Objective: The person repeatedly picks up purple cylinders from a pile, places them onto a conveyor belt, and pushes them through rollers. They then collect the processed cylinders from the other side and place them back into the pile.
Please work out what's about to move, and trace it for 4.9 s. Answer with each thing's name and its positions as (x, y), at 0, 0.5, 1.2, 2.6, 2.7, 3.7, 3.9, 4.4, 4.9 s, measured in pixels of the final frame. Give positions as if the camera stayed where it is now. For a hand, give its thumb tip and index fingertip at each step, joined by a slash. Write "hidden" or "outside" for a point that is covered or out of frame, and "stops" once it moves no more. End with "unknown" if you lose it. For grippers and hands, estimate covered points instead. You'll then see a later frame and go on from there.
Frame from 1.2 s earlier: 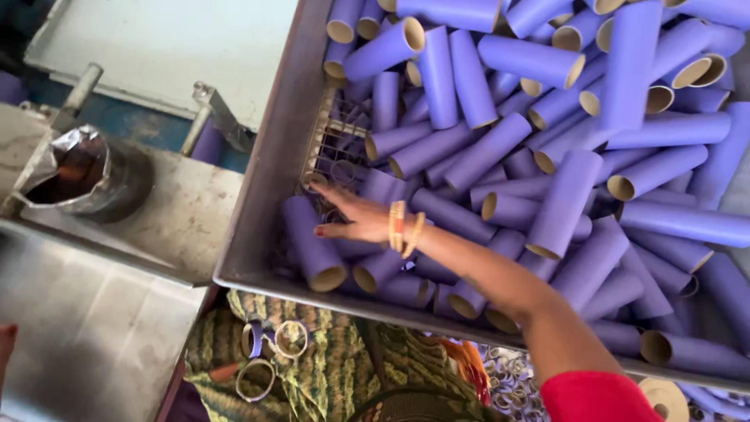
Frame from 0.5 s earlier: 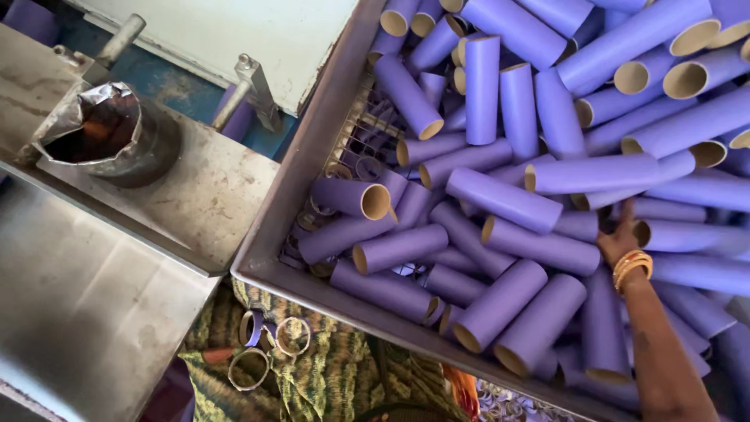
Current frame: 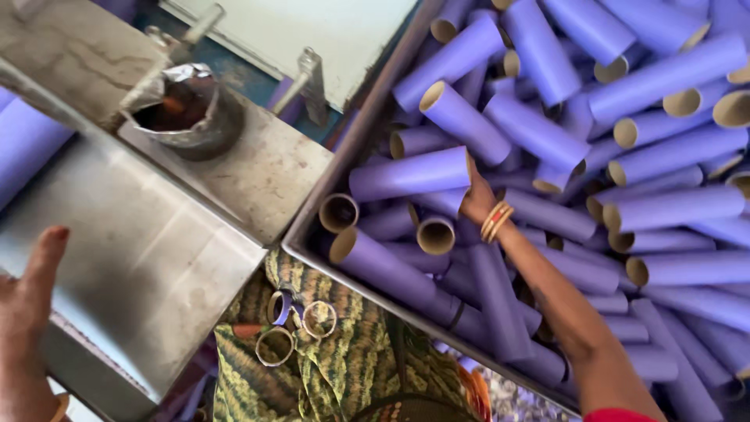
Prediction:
purple cardboard tube: (410, 173) (464, 202) (22, 188) outside stops
purple cardboard tube: hidden hidden (360, 303) outside stops
purple cardboard tube: hidden hidden hidden (431, 199) (416, 175) outside stops
purple cardboard tube: hidden hidden hidden hidden hidden (369, 200) (416, 157) (135, 219) outside
purple cardboard tube: hidden hidden hidden hidden hidden hidden (425, 264) (425, 264) (444, 232)
left hand: (60, 245)/(26, 274) (234, 285)/(157, 231) (64, 220)/outside (167, 231)/(76, 167) (276, 289)/(203, 205) (179, 240)/(123, 184) (280, 279)/(237, 215) (188, 224)/(120, 178) (101, 219)/(14, 165)
right hand: (443, 192)/(463, 147) (489, 188)/(561, 85) (465, 206)/(484, 121) (453, 183)/(461, 150) (462, 195)/(481, 154) (383, 205)/(374, 195) (460, 171)/(461, 160) (406, 200)/(403, 156) (431, 194)/(430, 173)

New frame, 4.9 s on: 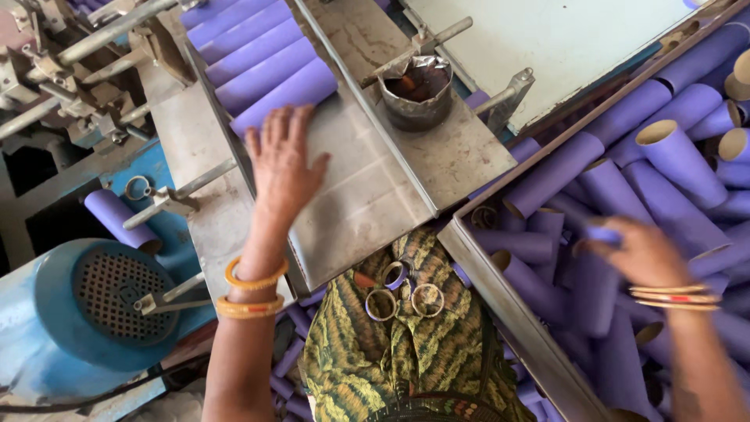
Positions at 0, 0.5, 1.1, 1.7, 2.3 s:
purple cardboard tube: (285, 100) (277, 80) stops
purple cardboard tube: (595, 281) (554, 229) (313, 133) (288, 94) (288, 94)
purple cardboard tube: hidden hidden hidden (550, 259) (392, 158)
left hand: (325, 158)/(305, 104) (449, 241)/(447, 166) (321, 165)/(304, 108) (393, 208)/(384, 149) (386, 192)/(377, 132)
right hand: (587, 244)/(591, 224) (605, 272)/(621, 263) (497, 270)/(501, 224) (542, 258)/(539, 233) (561, 212)/(567, 191)

